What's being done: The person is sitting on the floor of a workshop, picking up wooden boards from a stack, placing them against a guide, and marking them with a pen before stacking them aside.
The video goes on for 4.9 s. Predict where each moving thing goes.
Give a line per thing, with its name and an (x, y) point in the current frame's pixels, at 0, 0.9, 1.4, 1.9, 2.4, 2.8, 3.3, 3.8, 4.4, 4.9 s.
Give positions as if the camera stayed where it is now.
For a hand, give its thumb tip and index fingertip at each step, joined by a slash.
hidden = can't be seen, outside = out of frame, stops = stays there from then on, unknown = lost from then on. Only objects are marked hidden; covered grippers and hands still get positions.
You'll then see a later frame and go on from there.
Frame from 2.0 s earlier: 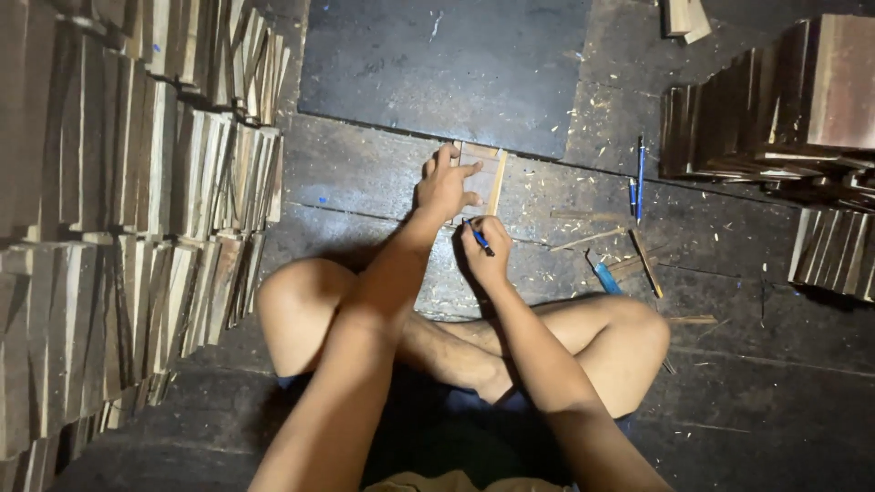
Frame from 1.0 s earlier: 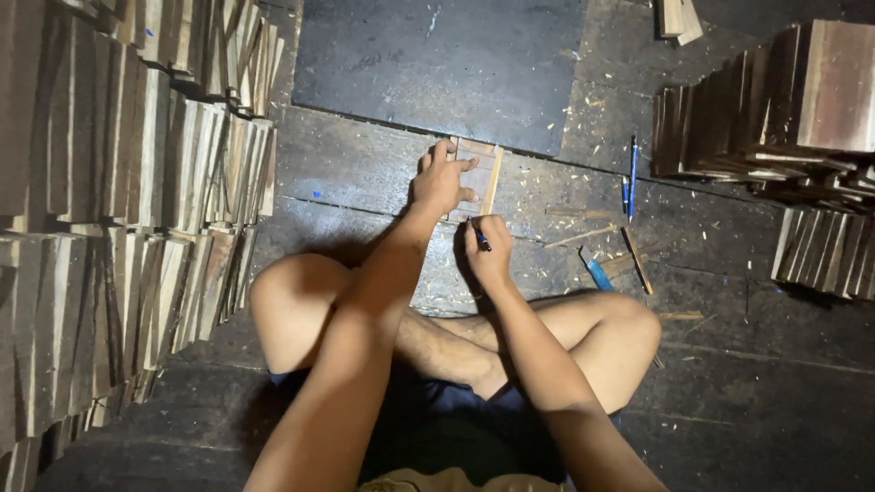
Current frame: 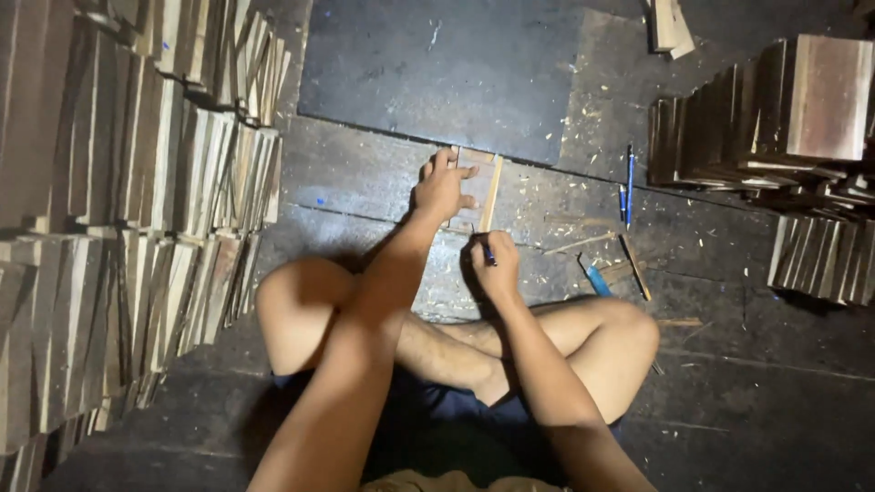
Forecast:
blue pen: (488, 253) (466, 178) (463, 184) (466, 189) (464, 200) (462, 193) (466, 166) (470, 166) (470, 150) (479, 143)
clear plastic template: (470, 190) (472, 162) (475, 159) (478, 161) (475, 167) (474, 161) (468, 188) (472, 192) (471, 184) (477, 182)
left hand: (475, 203)/(476, 173) (501, 219)/(482, 195) (493, 222)/(474, 200) (446, 285)/(432, 262) (443, 296)/(430, 274) (503, 214)/(487, 194) (502, 221)/(490, 200) (494, 232)/(488, 211) (493, 233)/(486, 206) (510, 246)/(487, 205)
right hand: (480, 244)/(482, 245) (450, 193)/(457, 185) (454, 201)/(456, 191) (456, 198)/(456, 189) (447, 212)/(446, 204) (448, 204)/(447, 196) (459, 173)/(458, 168) (460, 171)/(461, 167) (463, 158)/(464, 150) (472, 152)/(473, 144)

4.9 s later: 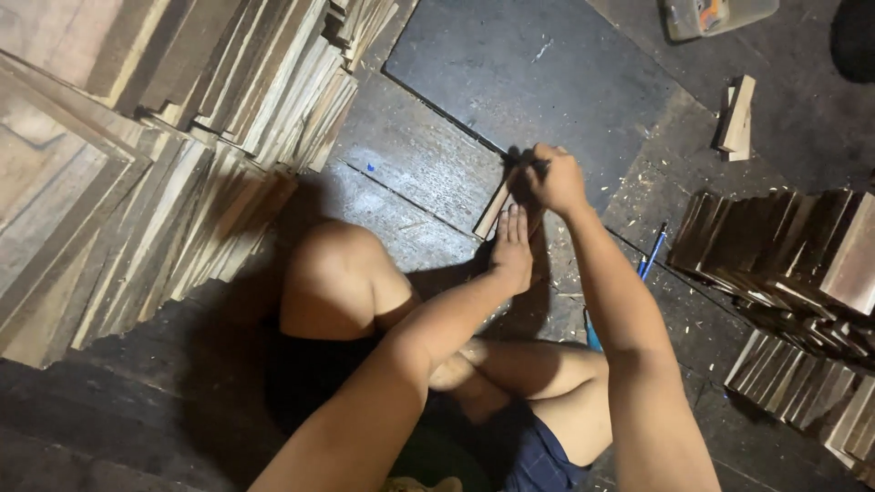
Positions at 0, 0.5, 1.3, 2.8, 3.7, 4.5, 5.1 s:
blue pen: (537, 165) (537, 156) (504, 217) (560, 180) (567, 174) (572, 175) (571, 164)
left hand: (525, 271)/(519, 224) (534, 270)/(521, 218) (539, 268)/(518, 231) (519, 219)/(523, 186) (519, 220)/(524, 191) (521, 220)/(527, 190) (518, 212)/(523, 186)
right hand: (528, 171)/(531, 164) (525, 163)/(530, 157) (484, 221)/(492, 219) (543, 172)/(550, 173) (548, 168)/(555, 171) (547, 172)/(556, 175) (551, 169)/(556, 166)

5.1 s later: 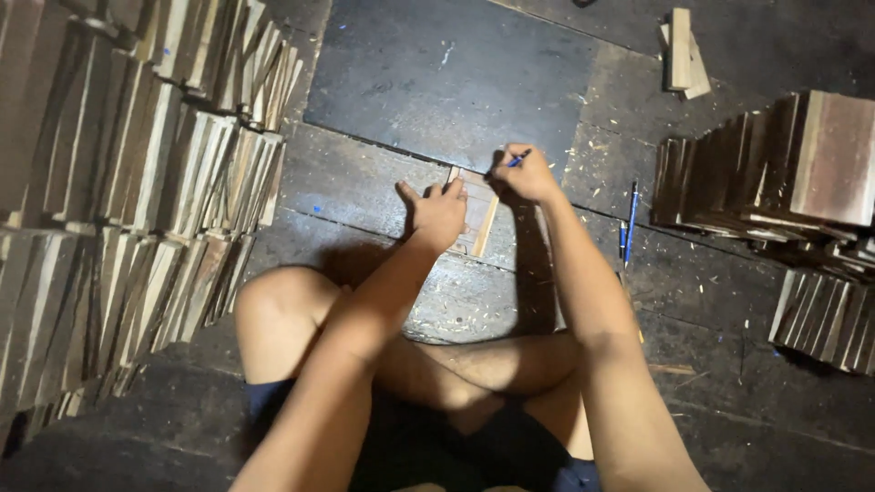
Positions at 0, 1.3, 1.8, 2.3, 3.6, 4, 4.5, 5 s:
blue pen: (514, 161) (498, 157) (500, 162) (501, 164) (506, 170) (503, 154) (506, 155) (559, 187)
left hand: (461, 223)/(462, 197) (456, 204)/(463, 206) (456, 203)/(463, 206) (458, 221)/(465, 207) (465, 229)/(464, 200) stops
right hand: (497, 171)/(500, 167) (495, 172)/(492, 168) (494, 175)/(494, 173) (483, 172)/(488, 169) (484, 175)/(494, 175) (494, 176)/(497, 168) (496, 170)/(497, 164) (538, 169)/(539, 175)

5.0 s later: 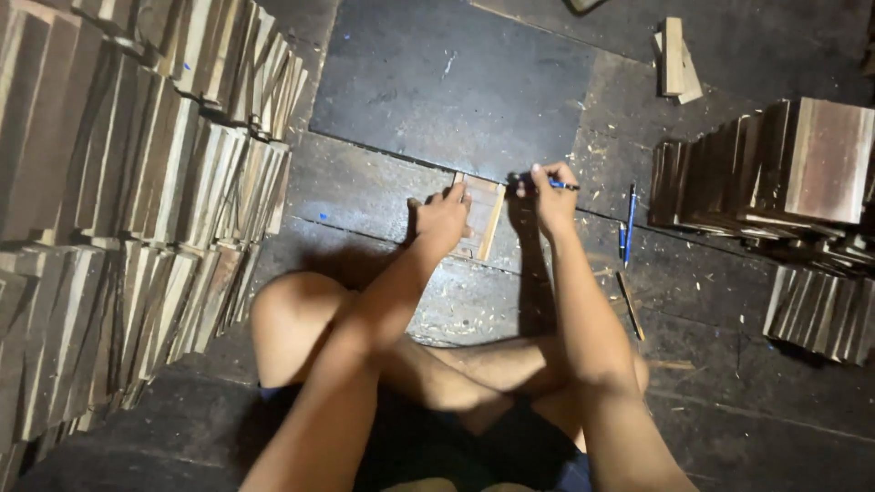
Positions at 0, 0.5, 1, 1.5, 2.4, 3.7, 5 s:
blue pen: (558, 184) (560, 258) (545, 255) (494, 231) (617, 318) (424, 419) (531, 355)
clear plastic template: (474, 219) (476, 215) (456, 209) (400, 204) (372, 196) stops
reddish wooden board with yellow edge: (474, 217) (474, 217) (474, 217) (471, 214) (565, 306) (299, 478) hidden
left hand: (467, 233)/(467, 201) (473, 229)/(470, 199) (436, 202)/(438, 178) (422, 211)/(411, 185) (531, 289)/(541, 265) outside/(272, 433) (20, 397)/(29, 383)
right hand: (537, 167)/(538, 174) (535, 243)/(535, 237) (527, 252)/(523, 247) (474, 241)/(497, 221) (566, 306)/(602, 277) (405, 414)/(403, 405) (501, 345)/(504, 345)

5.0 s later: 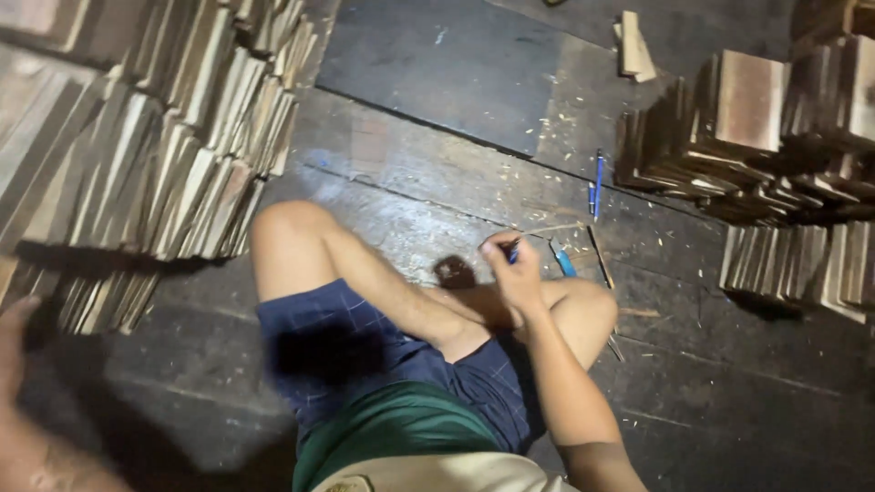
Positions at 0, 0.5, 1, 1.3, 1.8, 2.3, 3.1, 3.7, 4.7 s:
blue pen: (513, 251) (770, 138) (773, 133) (559, 190) (465, 190) (485, 191) (471, 199) stops
clear plastic template: (370, 148) (370, 148) (370, 148) (370, 148) (374, 140) (429, 153) (463, 169) stops
reddish wooden board with pale edges: (749, 100) (749, 100) (748, 104) (541, 164) (466, 170) stops
right hand: (486, 243)/(489, 245) (725, 123)/(791, 125) (720, 121)/(780, 114) (530, 199)/(575, 175) (426, 191)/(476, 181) (452, 197)/(485, 177) (465, 205)/(469, 181) stops

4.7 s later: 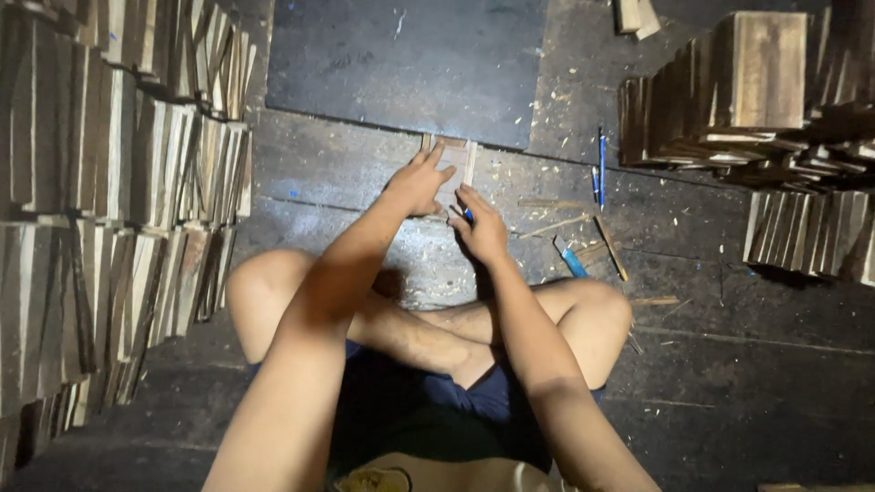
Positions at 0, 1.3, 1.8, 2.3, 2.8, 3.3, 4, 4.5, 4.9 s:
blue pen: (466, 215) (507, 201) (486, 172) (479, 193) (486, 175) (481, 221) (470, 224) (487, 216) (496, 153)
right hand: (449, 224)/(456, 191) (502, 183)/(485, 184) (474, 163)/(481, 165) (467, 184)/(477, 189) (473, 173)/(482, 177) (466, 216)/(475, 219) (457, 226)/(464, 228) (470, 209)/(477, 211) (482, 153)/(488, 157)

